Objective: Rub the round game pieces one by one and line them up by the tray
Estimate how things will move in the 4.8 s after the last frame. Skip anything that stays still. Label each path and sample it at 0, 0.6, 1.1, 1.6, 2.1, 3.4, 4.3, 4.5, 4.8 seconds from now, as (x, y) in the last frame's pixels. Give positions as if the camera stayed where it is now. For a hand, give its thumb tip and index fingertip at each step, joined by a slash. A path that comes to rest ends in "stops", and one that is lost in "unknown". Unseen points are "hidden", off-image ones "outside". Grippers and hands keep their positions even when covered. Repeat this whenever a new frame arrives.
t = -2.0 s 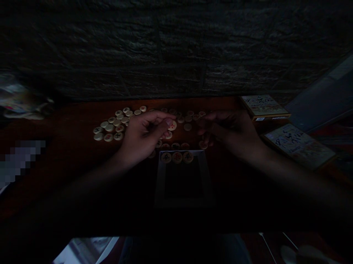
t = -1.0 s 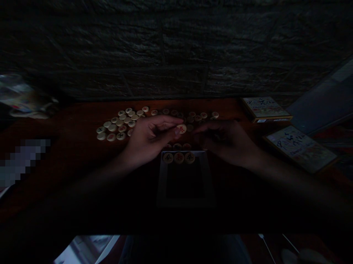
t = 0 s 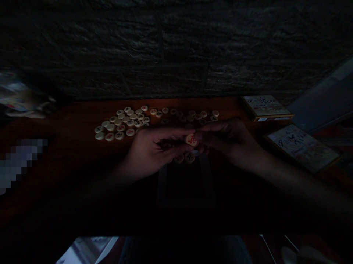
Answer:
round wooden game piece with red character: (191, 139) (189, 135) (190, 132) (191, 134) (191, 137) stops
left hand: (193, 148)/(196, 132) (191, 144)/(189, 128) (189, 139)/(191, 125) (189, 135)/(192, 128) (192, 140)/(192, 128) (196, 148)/(193, 130) (195, 152)/(195, 138) (196, 152)/(195, 140) (193, 148)/(194, 137)
right hand: (191, 139)/(190, 142) (191, 141)/(189, 132) (193, 140)/(189, 129) (193, 138)/(192, 130) (191, 151)/(186, 132) (194, 152)/(189, 129) (194, 153)/(190, 133) (193, 152)/(188, 135) (191, 150)/(186, 131)

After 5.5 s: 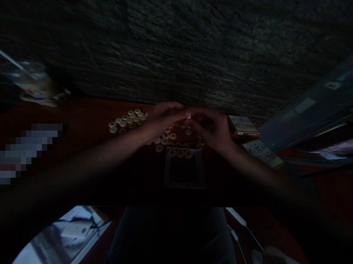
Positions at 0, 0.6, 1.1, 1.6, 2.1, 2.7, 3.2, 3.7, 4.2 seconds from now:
round wooden game piece with red character: (189, 116) (188, 132) (188, 133) (188, 134) (189, 133) (189, 129) (191, 132) stops
left hand: (193, 113)/(192, 115) (192, 137)/(190, 126) (190, 140)/(192, 132) (191, 137)/(191, 134) (190, 136)/(188, 131) (188, 134)/(189, 124) (189, 139)/(191, 129) (189, 139)/(192, 128) (187, 134)/(191, 130)
right hand: (187, 123)/(186, 113) (187, 141)/(185, 128) (188, 141)/(187, 128) (189, 143)/(186, 129) (189, 141)/(185, 128) (190, 136)/(186, 127) (189, 135)/(188, 130) (190, 133)/(188, 132) (188, 140)/(190, 133)

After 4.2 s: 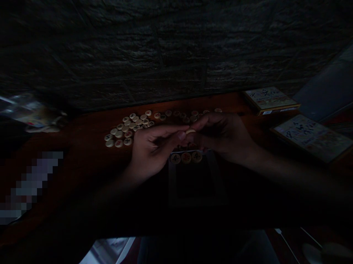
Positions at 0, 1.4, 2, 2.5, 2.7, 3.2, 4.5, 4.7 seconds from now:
round wooden game piece with red character: (190, 133) (190, 134) (191, 136) (186, 130) (186, 130) (187, 134) (199, 123) (205, 139)
left hand: (187, 134)/(191, 127) (189, 141)/(192, 129) (192, 147)/(195, 132) (188, 137)/(189, 123) (188, 134)/(188, 124) (189, 133)/(192, 127) (181, 126)/(186, 129) (188, 141)/(194, 138)
right hand: (188, 143)/(190, 132) (189, 137)/(186, 131) (189, 140)/(188, 135) (190, 134)/(184, 126) (189, 138)/(183, 127) (189, 143)/(184, 131) (203, 132)/(198, 124) (211, 145)/(206, 137)

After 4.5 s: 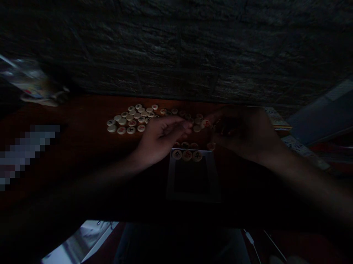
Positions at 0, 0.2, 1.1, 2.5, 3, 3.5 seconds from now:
round wooden game piece with red character: (206, 124) (209, 140) (208, 156) stops
left hand: (190, 124)/(192, 128) (193, 139)/(198, 138) (191, 140)/(197, 138) (189, 136)/(195, 136) (175, 112)/(169, 133) (183, 127)/(184, 134)
right hand: (209, 134)/(206, 126) (214, 146)/(210, 139) (217, 159)/(209, 156) (220, 146)/(217, 146) (226, 132)/(225, 140) (225, 133)/(222, 140)

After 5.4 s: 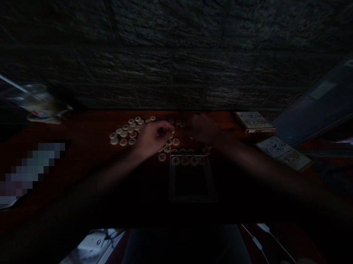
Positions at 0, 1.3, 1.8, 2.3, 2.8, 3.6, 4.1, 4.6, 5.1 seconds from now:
left hand: (171, 131)/(175, 130) (194, 137)/(197, 136) (194, 142)/(197, 131) (194, 144)/(199, 131) (194, 147)/(201, 134) (195, 142)/(199, 132) (198, 146)/(204, 134) (195, 137)/(198, 133) (196, 146)/(203, 133)
right hand: (184, 129)/(188, 131) (199, 136)/(197, 135) (196, 136)/(196, 139) (195, 138)/(196, 140) (195, 145)/(194, 141) (196, 147)/(196, 137) (195, 141)/(198, 140) (196, 140)/(195, 139) (194, 145)/(197, 140)

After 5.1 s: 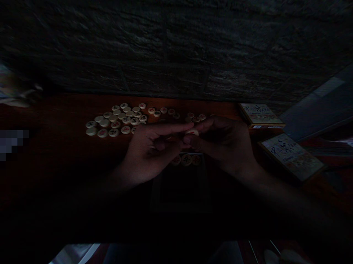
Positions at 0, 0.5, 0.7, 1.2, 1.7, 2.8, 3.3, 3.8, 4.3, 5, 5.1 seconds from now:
left hand: (189, 143)/(200, 126) (190, 137)/(195, 122) (192, 144)/(200, 127) (188, 131)/(194, 121) (190, 129)/(189, 126) (195, 139)/(194, 133) (197, 138)/(195, 133) (194, 137)/(195, 133) (195, 141)/(194, 132) stops
right hand: (185, 142)/(191, 135) (187, 137)/(185, 133) (187, 139)/(189, 137) (189, 135)/(188, 132) (188, 142)/(187, 125) (188, 144)/(186, 124) (188, 145)/(186, 126) stops

